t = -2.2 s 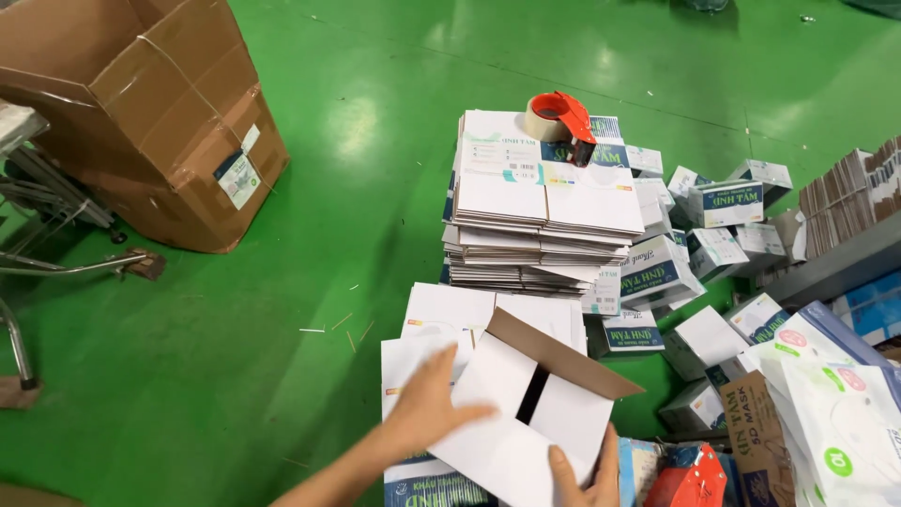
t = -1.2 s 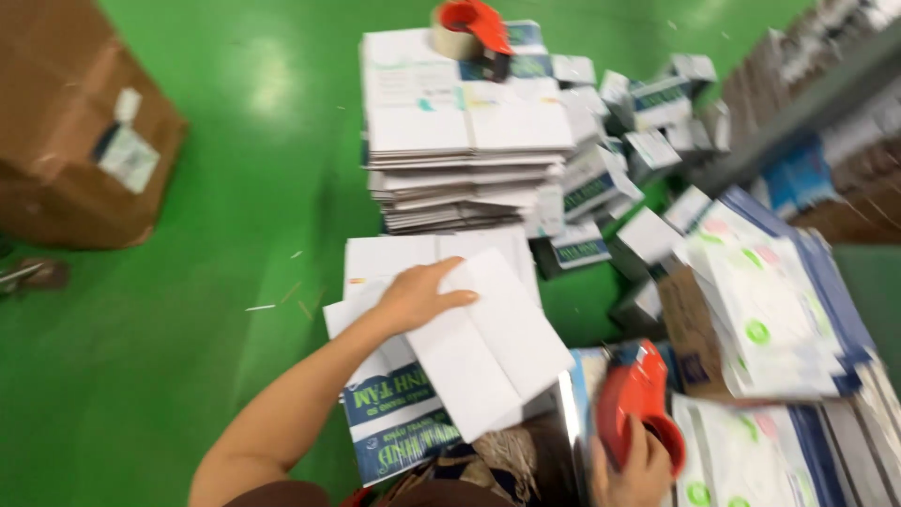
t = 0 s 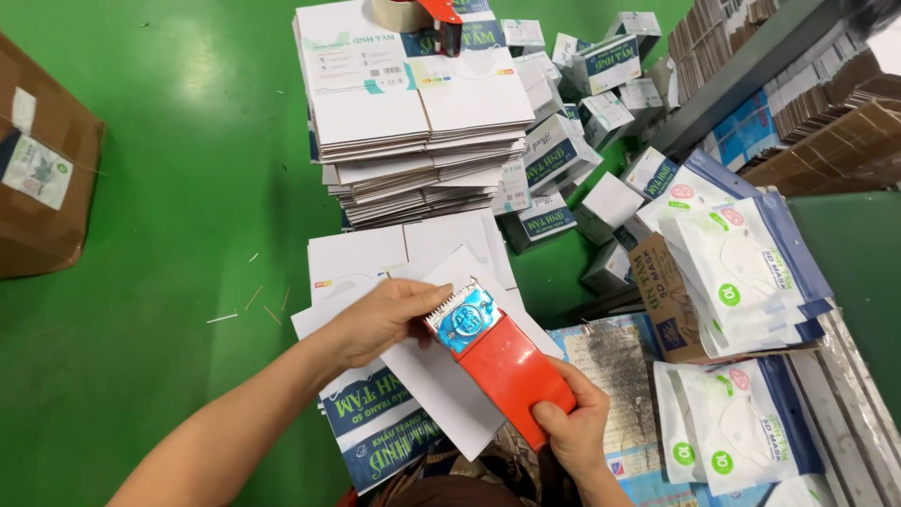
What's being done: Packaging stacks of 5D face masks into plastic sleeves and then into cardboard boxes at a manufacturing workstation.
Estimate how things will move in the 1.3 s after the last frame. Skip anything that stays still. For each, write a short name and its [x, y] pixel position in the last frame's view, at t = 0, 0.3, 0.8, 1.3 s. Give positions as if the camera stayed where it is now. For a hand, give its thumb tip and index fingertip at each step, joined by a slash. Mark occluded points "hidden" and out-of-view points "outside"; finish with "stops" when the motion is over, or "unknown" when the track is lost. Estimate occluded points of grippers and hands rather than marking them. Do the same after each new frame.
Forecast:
red tape dispenser: [504, 363] [495, 362] [478, 344] [544, 411]
left hand: [444, 286]/[456, 315] [436, 282]/[444, 293] [403, 272]/[401, 280] [434, 284]/[424, 288]
right hand: [537, 402]/[536, 359] [540, 405]/[539, 364] [493, 352]/[501, 328] [576, 434]/[577, 399]

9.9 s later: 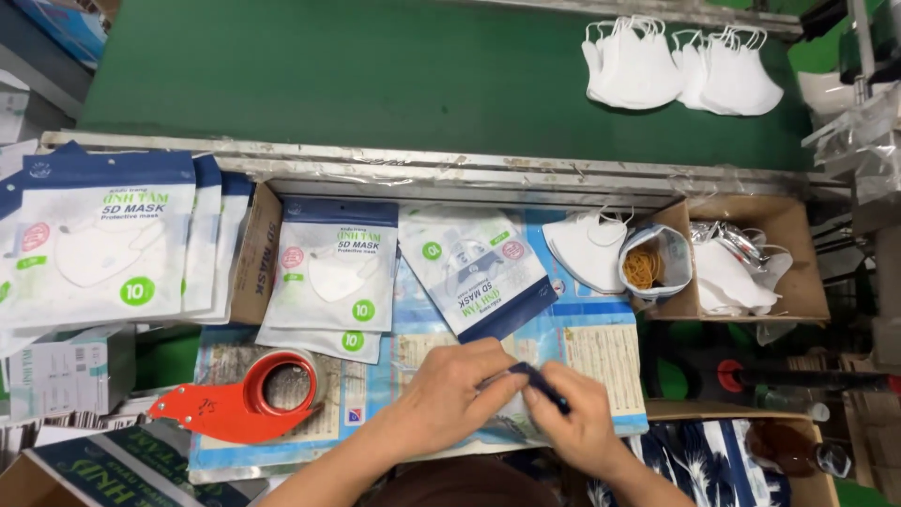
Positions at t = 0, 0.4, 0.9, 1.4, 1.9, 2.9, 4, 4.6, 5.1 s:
plastic mask sleeve: [507, 392] [494, 379] [466, 368] [321, 283] [321, 274] [318, 283] stops
stack of white masks: [631, 68] [631, 68] [631, 68] [631, 68] [538, 54] [481, 366] [577, 350] [566, 326] [549, 397]
plastic mask sleeve: [476, 275] [476, 275] [476, 275] [476, 275] [476, 275] [476, 275] [467, 274] [490, 264] [493, 314]
left hand: [517, 384]/[516, 377] [489, 370]/[479, 366] [450, 369]/[437, 355] [326, 271]/[279, 229] [333, 281]/[310, 250] [468, 415]/[469, 362] [491, 332]/[488, 320] [505, 310]/[501, 311] [537, 374]/[525, 355]
right hand: [529, 391]/[528, 381] [518, 414]/[521, 406] [510, 390]/[513, 386] [466, 217]/[483, 165] [531, 93]/[538, 53] [501, 399]/[505, 356] [540, 358]/[536, 338] [525, 344]/[525, 322] [531, 364]/[541, 344]

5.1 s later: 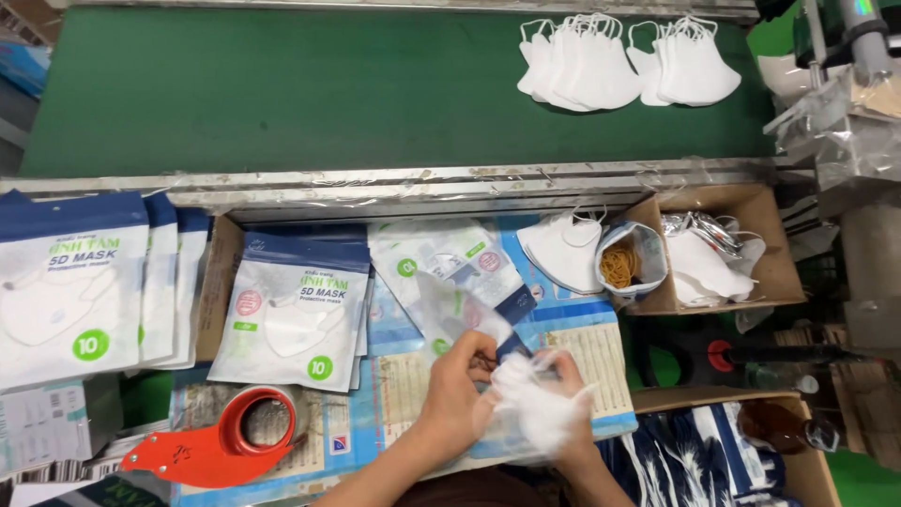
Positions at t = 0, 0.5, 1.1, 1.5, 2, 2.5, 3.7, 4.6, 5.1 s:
plastic mask sleeve: [472, 327] [530, 438] [487, 422] [488, 416] [298, 307] [292, 296] stops
stack of white masks: [580, 68] [580, 68] [580, 68] [580, 68] [580, 68] [407, 106] [487, 444] [576, 343] [542, 329]
plastic mask sleeve: [448, 265] [448, 265] [448, 265] [448, 265] [448, 265] [448, 265] [448, 265] [455, 280] [471, 275]
left hand: [518, 384]/[506, 366] [562, 469]/[552, 413] [537, 429]/[530, 420] [479, 381]/[467, 350] [280, 297]/[259, 257] [350, 286]/[317, 245] [485, 447]/[487, 404] [484, 337]/[484, 332] [486, 319]/[485, 311]
right hand: [516, 370]/[525, 349] [526, 436]/[518, 413] [536, 430]/[535, 416] [556, 418]/[555, 408] [370, 161]/[383, 72] [453, 139]/[439, 99] [489, 432]/[494, 392] [541, 355]/[532, 340] [510, 348]/[510, 321]

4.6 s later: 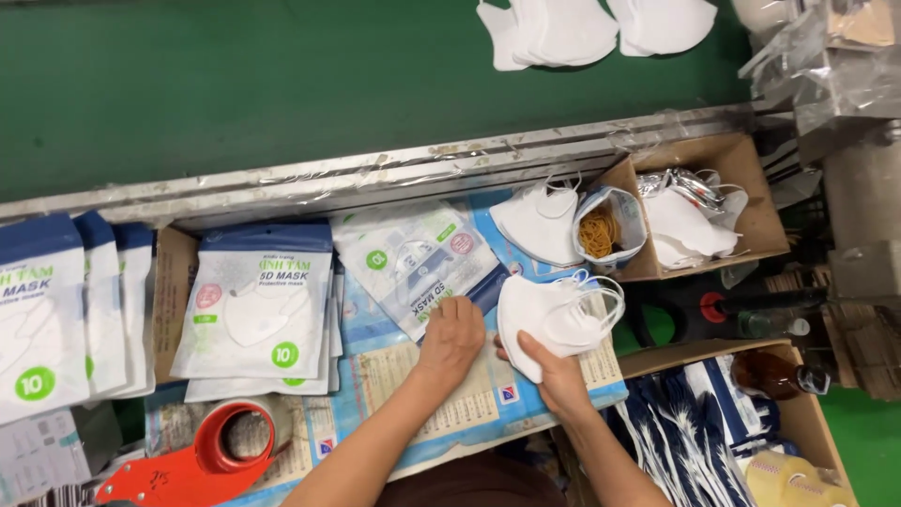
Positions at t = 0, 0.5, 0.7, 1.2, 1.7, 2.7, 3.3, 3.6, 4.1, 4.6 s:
stack of white masks: [556, 320] [537, 313] [554, 346] [518, 397] hidden hidden hidden hidden hidden hidden
plastic mask sleeve: [425, 268] [432, 264] [457, 289] [469, 367] [481, 459] [460, 431] [287, 288] hidden hidden hidden
stack of filled mask packs: hidden hidden hidden hidden hidden hidden hidden [280, 301] [491, 420] [470, 371]
left hand: [463, 321]/[463, 316] [458, 307]/[456, 299] [477, 332]/[476, 323] [521, 418]/[512, 395] [517, 447]/[507, 411] [450, 389]/[441, 388] [280, 279]/[219, 270] [246, 285]/[216, 279] [429, 485]/[343, 355] [463, 423]/[396, 352]
right hand: [522, 335]/[512, 319] [489, 331]/[488, 302] [496, 351]/[494, 325] [503, 404]/[499, 371] [524, 436]/[505, 407] [522, 436]/[517, 417] [339, 290]/[354, 275] [276, 315]/[292, 274] [459, 424]/[481, 335] [477, 413]/[475, 375]

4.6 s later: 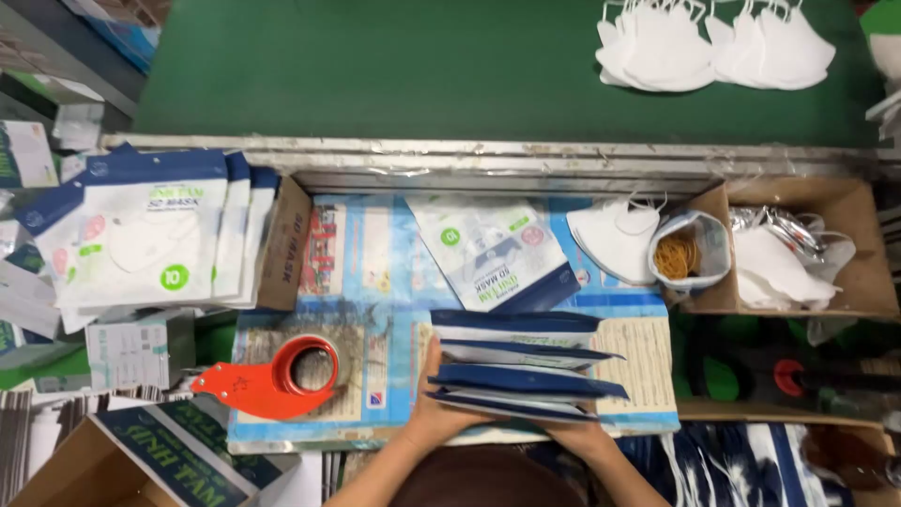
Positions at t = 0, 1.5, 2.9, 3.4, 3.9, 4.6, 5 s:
stack of filled mask packs: [518, 366] outside hidden hidden hidden hidden hidden
stack of white masks: [653, 49] hidden hidden [495, 361] [514, 398] [541, 445] [624, 349]
left hand: [505, 409]/[454, 329] [159, 496]/[161, 484] unknown

